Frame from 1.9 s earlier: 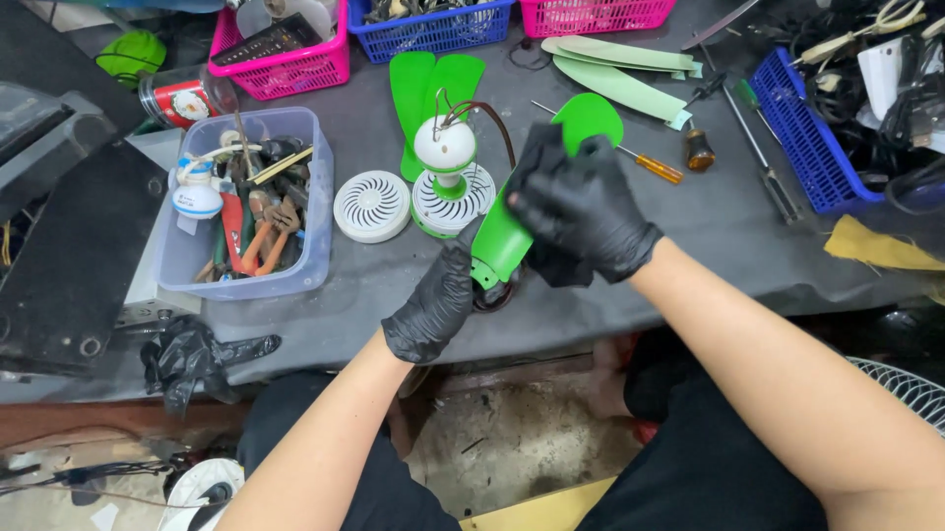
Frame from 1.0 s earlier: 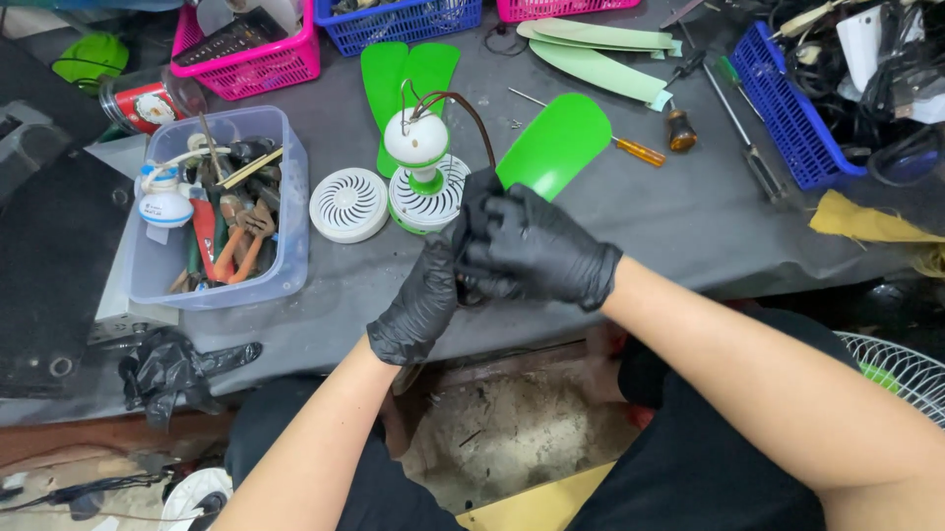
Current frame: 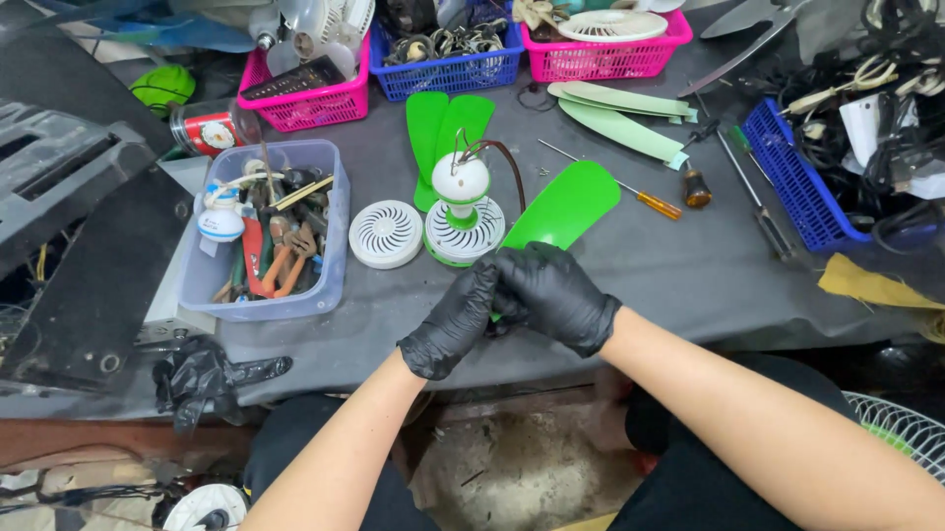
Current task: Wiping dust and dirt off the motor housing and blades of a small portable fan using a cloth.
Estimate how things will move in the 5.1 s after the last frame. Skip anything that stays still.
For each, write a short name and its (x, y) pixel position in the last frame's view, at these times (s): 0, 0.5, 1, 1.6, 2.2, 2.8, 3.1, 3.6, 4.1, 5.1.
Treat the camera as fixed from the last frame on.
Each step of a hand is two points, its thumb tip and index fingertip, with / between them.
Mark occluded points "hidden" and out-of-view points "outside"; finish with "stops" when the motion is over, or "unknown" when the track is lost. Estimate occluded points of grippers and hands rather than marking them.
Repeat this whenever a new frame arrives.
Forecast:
green fan blade: (542, 229) (530, 220) (530, 212) (526, 221) (522, 224) (524, 236) (532, 208) (564, 215) (532, 208) (543, 256)
black cloth: (502, 277) (498, 261) (493, 227) (566, 260) (567, 267) (550, 224) (591, 230) (597, 251) (590, 203) (633, 210)
left hand: (501, 258)/(525, 274) (510, 246)/(523, 235) (491, 228)/(491, 210) (505, 250)/(501, 233) (507, 269)/(497, 234) (522, 288)/(506, 249) (509, 272)/(497, 247) (542, 262)/(546, 265) (526, 265)/(537, 273) (531, 311)/(551, 313)
right hand: (489, 287)/(486, 253) (491, 288)/(476, 266) (508, 277)/(481, 257) (538, 205)/(523, 174) (528, 205)/(528, 190) (531, 233)/(523, 218) (590, 151)/(588, 142) (587, 165)/(593, 153) (592, 174)/(611, 143) (718, 96)/(694, 140)

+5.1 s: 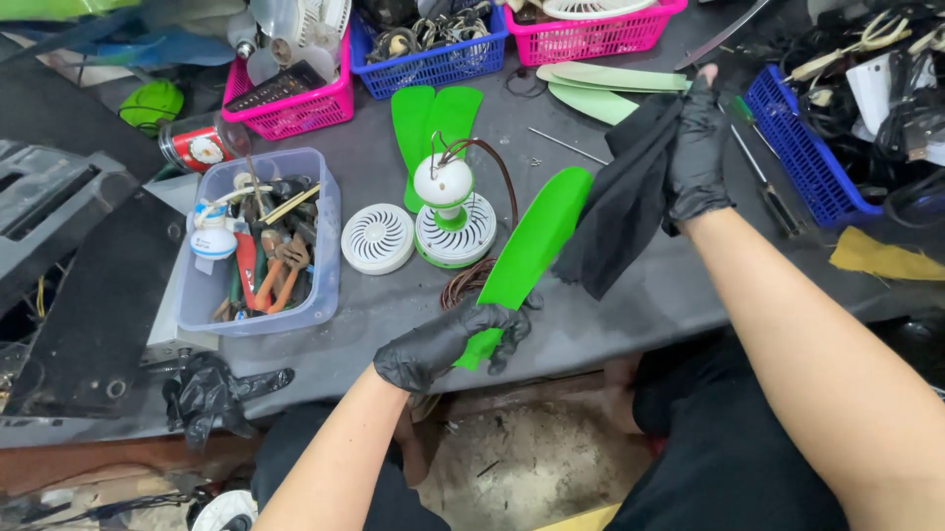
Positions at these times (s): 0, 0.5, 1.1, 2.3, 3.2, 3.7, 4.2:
green fan blade: (526, 258) (527, 276) (511, 292) (444, 195) (551, 231) (538, 285) (520, 276)
black cloth: (623, 199) (541, 176) (570, 233) (497, 272) (618, 268) (576, 307) (554, 303)
left hand: (515, 316)/(537, 315) (559, 317)/(555, 320) (521, 280)/(526, 266) (486, 306)/(477, 285) (558, 334)/(555, 298) (537, 377)/(542, 345) (520, 371)/(521, 354)
right hand: (704, 75)/(682, 122) (535, 197)/(532, 159) (591, 119)/(592, 154) (509, 258)/(482, 228) (674, 249)/(622, 239) (565, 276)/(561, 284) (541, 292)/(560, 256)

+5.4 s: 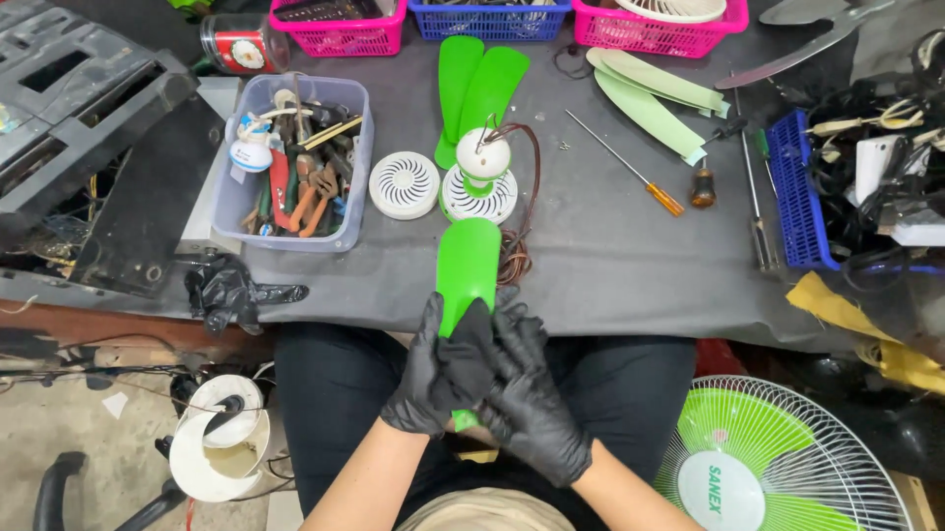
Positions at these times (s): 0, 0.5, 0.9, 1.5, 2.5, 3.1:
green fan blade: (465, 299) (455, 300) (467, 330) (486, 296) (484, 335) (469, 304)
black cloth: (470, 354) (463, 339) (542, 269) (499, 336) (580, 272) (501, 327)
left hand: (436, 297)/(509, 292) (419, 290)/(440, 320) (450, 316)/(484, 338) (452, 308)/(486, 294) (482, 335)/(501, 326) (479, 308)/(477, 280)
right hand: (474, 397)/(461, 370) (470, 359)/(468, 332) (562, 242)/(568, 234) (482, 374)/(477, 344) (615, 251)/(610, 250) (503, 379)/(503, 361)

